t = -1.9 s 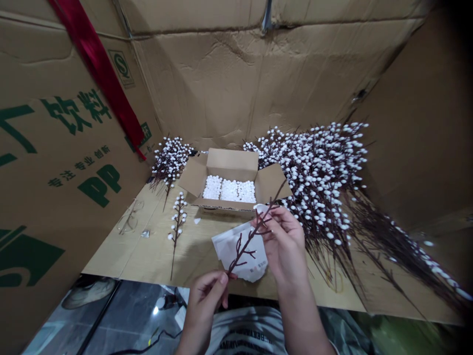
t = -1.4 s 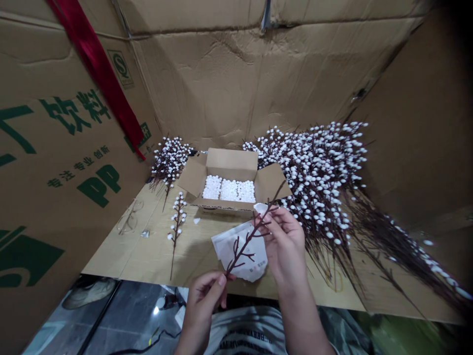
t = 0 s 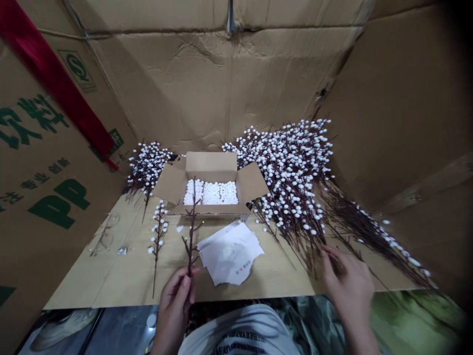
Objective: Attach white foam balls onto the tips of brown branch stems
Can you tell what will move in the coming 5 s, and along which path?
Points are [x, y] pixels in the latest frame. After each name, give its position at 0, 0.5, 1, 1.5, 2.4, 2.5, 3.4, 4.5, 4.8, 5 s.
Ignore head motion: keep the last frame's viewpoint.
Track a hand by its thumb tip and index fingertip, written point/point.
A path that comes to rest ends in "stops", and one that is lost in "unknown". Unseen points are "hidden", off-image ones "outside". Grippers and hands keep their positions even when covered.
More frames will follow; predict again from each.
brown branch stem: [191, 233] [204, 223] [204, 219] [194, 224] [194, 222] [196, 222] [205, 223] [222, 230] [211, 225] [220, 230]
white foam ball: hidden hidden hidden [229, 175] [209, 261] [210, 262] [209, 265] [232, 248] [229, 250] [228, 250]
left hand: [189, 275]/[193, 273] [196, 271]/[197, 268] [193, 272]/[197, 268] [198, 268]/[200, 287] [203, 266]/[202, 291] [203, 267]/[202, 290] [205, 269]/[204, 293] [206, 262]/[215, 278] [209, 263]/[214, 267] [215, 271]/[218, 276]
right hand: [323, 253]/[321, 250] [228, 184]/[222, 183] [218, 195]/[218, 190] [235, 182]/[228, 179] [210, 265]/[210, 261] [210, 265]/[209, 262] [212, 268]/[207, 268] [235, 249]/[234, 255] [226, 249]/[235, 243] [226, 253]/[226, 242]

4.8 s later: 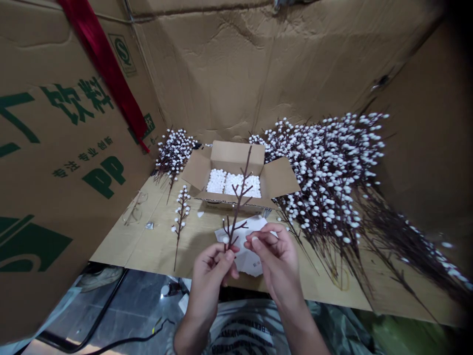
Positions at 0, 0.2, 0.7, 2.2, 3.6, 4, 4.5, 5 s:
brown branch stem: [236, 212] [246, 219] [258, 224] [243, 220] [244, 224] [217, 222] [228, 220] [239, 229]
white foam ball: [254, 239] [253, 239] hidden [242, 248] [243, 255] [222, 251] [217, 252] [224, 259]
left hand: [235, 248]/[236, 253] [240, 256]/[240, 261] [248, 260]/[240, 266] [232, 252]/[234, 254] [230, 249]/[233, 249] [214, 249]/[212, 251] [208, 250]/[211, 250] [214, 251]/[220, 253]
right hand: [253, 238]/[261, 234] [251, 241]/[251, 232] [243, 247]/[236, 247] [240, 250]/[242, 246] [241, 257]/[243, 255] [260, 189]/[253, 186] [231, 187]/[230, 182] [237, 166]/[238, 171]

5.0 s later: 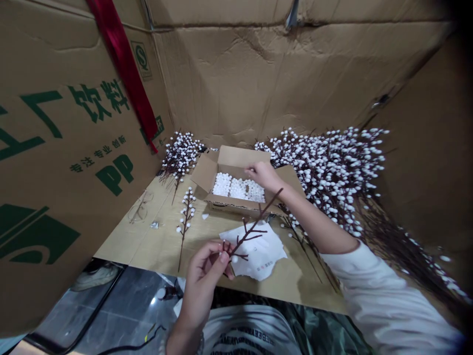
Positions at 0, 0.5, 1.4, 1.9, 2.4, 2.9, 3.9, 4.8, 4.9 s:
brown branch stem: [249, 231] [277, 262] [273, 264] [298, 287] [303, 300] [306, 300] [292, 266] [254, 236] [254, 236]
white foam ball: [235, 259] [265, 287] [258, 291] [265, 297] [265, 303] [267, 301] hidden [256, 262] [257, 261]
white foam ball: hidden [267, 246] [261, 260] [265, 266] [265, 273] [265, 273] [252, 262] [240, 248] [241, 247]
left hand: [225, 250]/[230, 253] [259, 267]/[261, 278] [259, 265]/[259, 278] [264, 272]/[265, 289] [264, 275]/[267, 296] [263, 275]/[269, 294] [264, 272]/[258, 268] [252, 251]/[245, 249] [252, 252]/[247, 249]
right hand: [244, 170]/[244, 176] [266, 224]/[264, 247] [258, 240]/[259, 257] [263, 245]/[262, 266] [261, 249]/[261, 272] [263, 252]/[261, 274] [271, 255]/[274, 255] [278, 256]/[281, 253] [276, 256]/[277, 252]

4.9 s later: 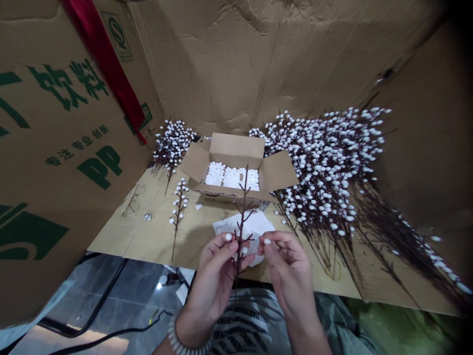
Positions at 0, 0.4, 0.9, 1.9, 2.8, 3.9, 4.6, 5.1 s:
brown branch stem: [242, 225] [241, 223] [237, 223] [240, 227] [223, 225] [222, 226] [224, 224] [228, 224]
white foam ball: [228, 237] [228, 235] [222, 240] [224, 245] [210, 239] [209, 242] [212, 240] [215, 240]
white foam ball: [267, 242] [261, 239] [254, 240] [250, 245] [235, 241] [234, 245] [238, 245] [241, 245]
white foam ball: hidden hidden hidden hidden hidden hidden [248, 221] [241, 238]
left hand: [239, 240]/[235, 238] [245, 241]/[238, 236] [244, 239]/[231, 245] [244, 244]/[230, 251] [234, 237]/[218, 244] [233, 241]/[218, 245] [235, 239]/[221, 243] [238, 240]/[224, 244]
right hand: [264, 244]/[266, 239] [257, 240]/[261, 237] [253, 243]/[254, 239] [249, 247]/[250, 242] [274, 191]/[272, 182] [239, 184]/[240, 177] [248, 224]/[249, 214] [241, 240]/[241, 237]

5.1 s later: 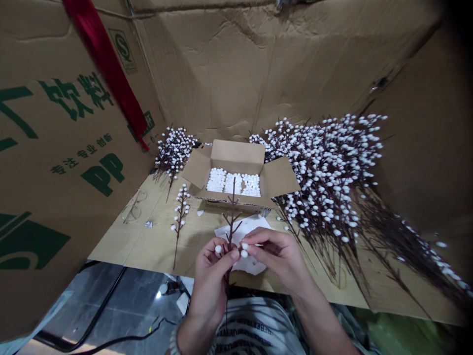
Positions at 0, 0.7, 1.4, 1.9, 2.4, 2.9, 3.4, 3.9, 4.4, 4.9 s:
brown branch stem: [231, 232] [236, 232] [235, 232] [238, 230] [240, 233] [240, 234] [245, 233] [231, 234] [226, 233] [234, 236]
white foam ball: [244, 253] [247, 254] [247, 254] [249, 255] [249, 255] [249, 257] [243, 258] [238, 260] [233, 263] [240, 263]
white foam ball: [245, 246] [249, 244] [247, 246] [248, 246] [248, 247] [246, 250] [249, 249] [235, 255] [230, 257] [237, 258]
left hand: [241, 248]/[227, 253] [243, 251]/[228, 255] [243, 250]/[229, 254] [243, 250]/[230, 257] [241, 251]/[232, 258] [242, 252]/[232, 258] [244, 251]/[239, 244] [227, 246]/[225, 244] [220, 245]/[221, 245] [228, 249]/[227, 247]
right hand: [245, 249]/[244, 245] [249, 246]/[250, 244] [248, 250]/[251, 249] [249, 250]/[252, 248] [250, 252]/[255, 250] [246, 253]/[251, 252] [250, 254]/[250, 253] [252, 181]/[249, 179] [243, 187]/[243, 181] [244, 172]/[243, 173]

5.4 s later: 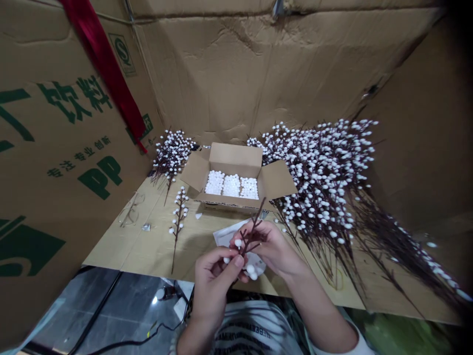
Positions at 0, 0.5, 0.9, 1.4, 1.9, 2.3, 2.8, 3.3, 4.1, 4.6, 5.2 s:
brown branch stem: [247, 244] [250, 246] [251, 247] [254, 251] [252, 250] [252, 248] [254, 239] [284, 254] [213, 235] [232, 244] [254, 255]
white foam ball: [226, 259] [229, 262] [231, 261] [232, 263] [231, 261] [236, 263] [247, 261] [258, 259] [201, 248] [217, 257] [232, 264]
white foam ball: [253, 275] [255, 282] [256, 280] [257, 282] [255, 284] [251, 288] [256, 277] [288, 276] [222, 257] [240, 273] [258, 288]
white foam ball: [251, 269] [252, 274] [253, 273] [255, 275] [253, 275] [249, 278] [253, 268] [286, 271] [219, 252] [237, 266] [255, 281]
white foam ball: [238, 243] [243, 248] [245, 249] [246, 254] [244, 252] [247, 254] [411, 228] hidden hidden hidden hidden
left hand: [243, 256]/[241, 257] [245, 257]/[245, 263] [248, 257]/[248, 264] [253, 259]/[248, 270] [249, 261]/[247, 270] [249, 261]/[248, 265] [257, 252]/[249, 258] [282, 262]/[278, 263] [215, 244]/[210, 245] [229, 255]/[227, 259] [246, 265]/[246, 271]
right hand: [239, 248]/[243, 237] [243, 257]/[246, 247] [245, 255]/[251, 249] [246, 258]/[249, 253] [244, 258]/[245, 252] [245, 255]/[244, 253] [406, 229]/[409, 224] [406, 216]/[406, 219] [262, 240]/[259, 240] [263, 236]/[260, 237] [260, 249]/[261, 253]

